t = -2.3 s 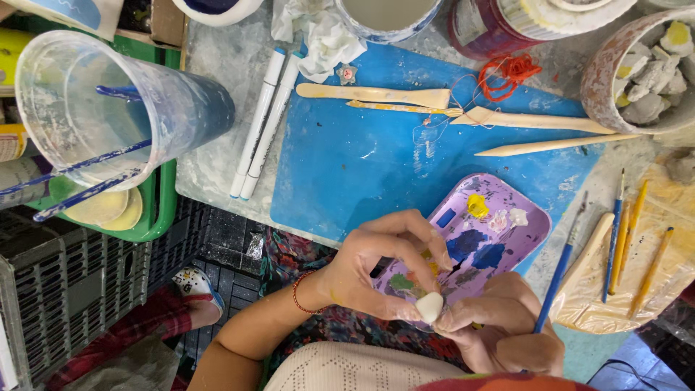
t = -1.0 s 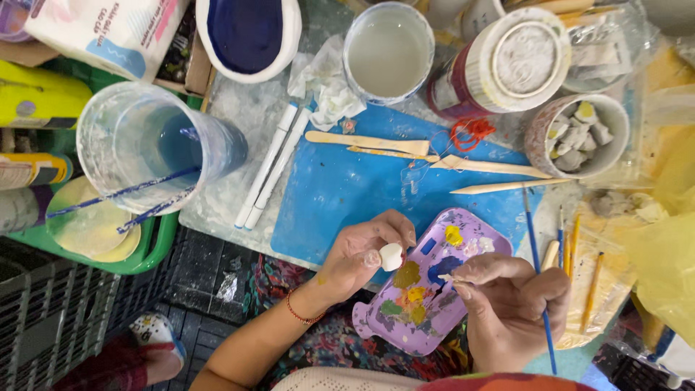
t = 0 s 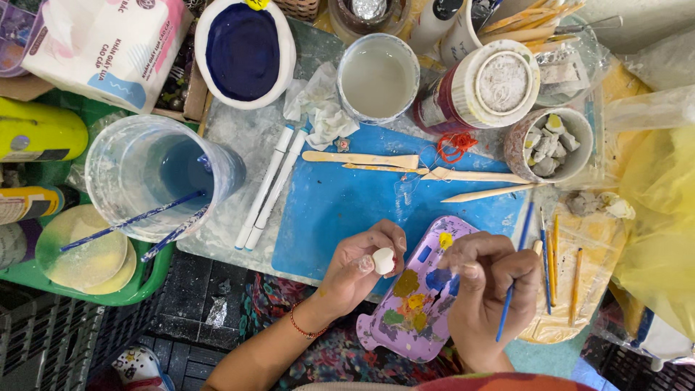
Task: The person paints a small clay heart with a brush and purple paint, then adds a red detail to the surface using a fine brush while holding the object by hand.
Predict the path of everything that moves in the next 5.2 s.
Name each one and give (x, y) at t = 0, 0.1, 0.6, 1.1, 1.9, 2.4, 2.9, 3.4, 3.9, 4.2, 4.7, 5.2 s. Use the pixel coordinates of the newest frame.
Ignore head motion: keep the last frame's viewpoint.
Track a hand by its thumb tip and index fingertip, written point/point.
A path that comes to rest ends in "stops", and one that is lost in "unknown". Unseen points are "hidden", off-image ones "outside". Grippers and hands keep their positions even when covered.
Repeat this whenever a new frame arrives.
small white clay heart figurine with red detail: (383, 261) (383, 261) (383, 254) (381, 255) (368, 260) (349, 251) (340, 249) (345, 253) (376, 253) (376, 260) (374, 263) (384, 271)
fine blue paintbrush: (516, 268) (529, 264) (583, 239) (598, 229) outside outside outside outside (545, 319) (527, 334) (535, 334) (553, 330)
left hand: (367, 259)/(390, 261) (367, 259)/(391, 261) (366, 256)/(392, 250) (367, 258)/(389, 248) (353, 261)/(374, 258) (336, 251)/(361, 244) (330, 247)/(351, 239) (334, 255)/(356, 249) (365, 257)/(375, 252) (366, 265)/(376, 254) (364, 269)/(374, 255) (379, 277)/(384, 264)
right hand: (466, 258)/(491, 278) (475, 254)/(499, 280) (509, 212)/(547, 246) (501, 208)/(553, 239) (586, 271)/(629, 332) outside outside outside (541, 334)/(536, 317) (531, 334)/(532, 317) (533, 320)/(526, 303) (533, 323)/(542, 313)

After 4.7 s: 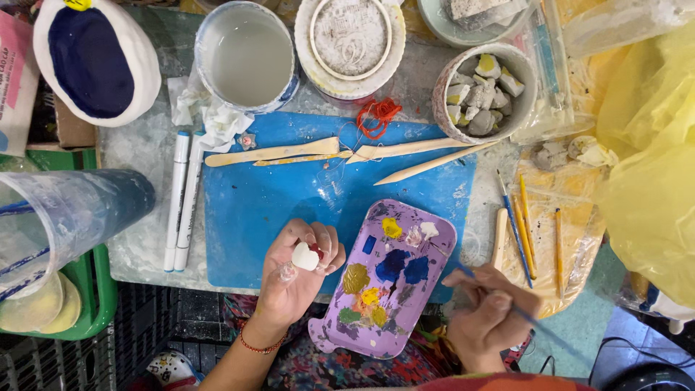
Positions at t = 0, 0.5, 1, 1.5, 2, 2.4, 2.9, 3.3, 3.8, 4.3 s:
small white clay heart figurine with red detail: (306, 256) (319, 263) (343, 288) (359, 301) (362, 301) (362, 301) (363, 302) (364, 303) stops
fine blue paintbrush: (510, 306) (525, 302) (448, 323) (438, 333) (438, 336) (440, 339) (440, 341) (447, 345) (442, 343) (441, 345)
left hand: (291, 266)/(309, 247) (308, 272)/(323, 254) (333, 305)/(334, 274) (346, 320)/(350, 289) (349, 319)/(350, 290) (350, 317)/(349, 294) (351, 318)/(350, 295) (351, 317)/(351, 296) stops
right hand: (504, 292)/(501, 271) (502, 296)/(513, 283) (422, 330)/(419, 315) (400, 330)/(419, 315) (415, 337)/(428, 315) (410, 335)/(426, 319) (404, 347)/(420, 329) (396, 286)/(407, 277) (414, 344)/(431, 323) (430, 349)/(440, 328)

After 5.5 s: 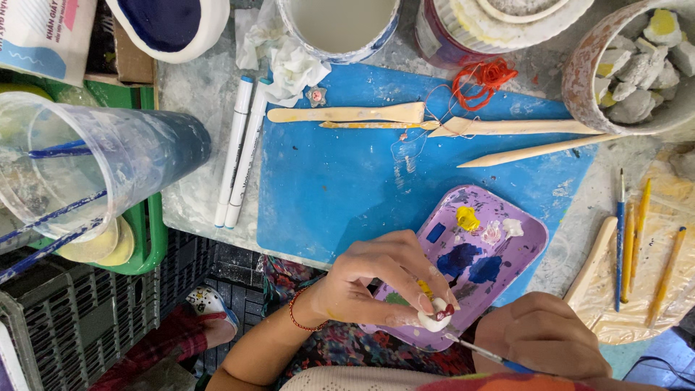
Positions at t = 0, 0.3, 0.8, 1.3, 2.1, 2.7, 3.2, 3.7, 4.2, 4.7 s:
small white clay heart figurine with red detail: (435, 315) (436, 315) (437, 316) (435, 317) (433, 318) (433, 319) (419, 300) (411, 286) (458, 313) outside
fine blue paintbrush: (515, 367) (517, 362) (515, 363) (506, 371) (484, 373) (481, 377) (640, 387) (623, 322) (627, 288) (644, 340)
left hand: (415, 326)/(421, 307) (415, 326)/(421, 307) (416, 327)/(421, 308) (413, 325)/(418, 307) (413, 329)/(415, 307) (413, 330)/(415, 310) (400, 313)/(403, 286) (393, 302)/(399, 272) (433, 336)/(433, 308) outside
right hand: (512, 376)/(523, 352) (517, 371)/(512, 346) (504, 366)/(511, 341) (508, 378)/(536, 360) (488, 372)/(502, 358) (476, 374)/(496, 360) (627, 378)/(621, 336) (617, 310)/(614, 287) (630, 275)/(617, 261) (660, 304)/(666, 292)

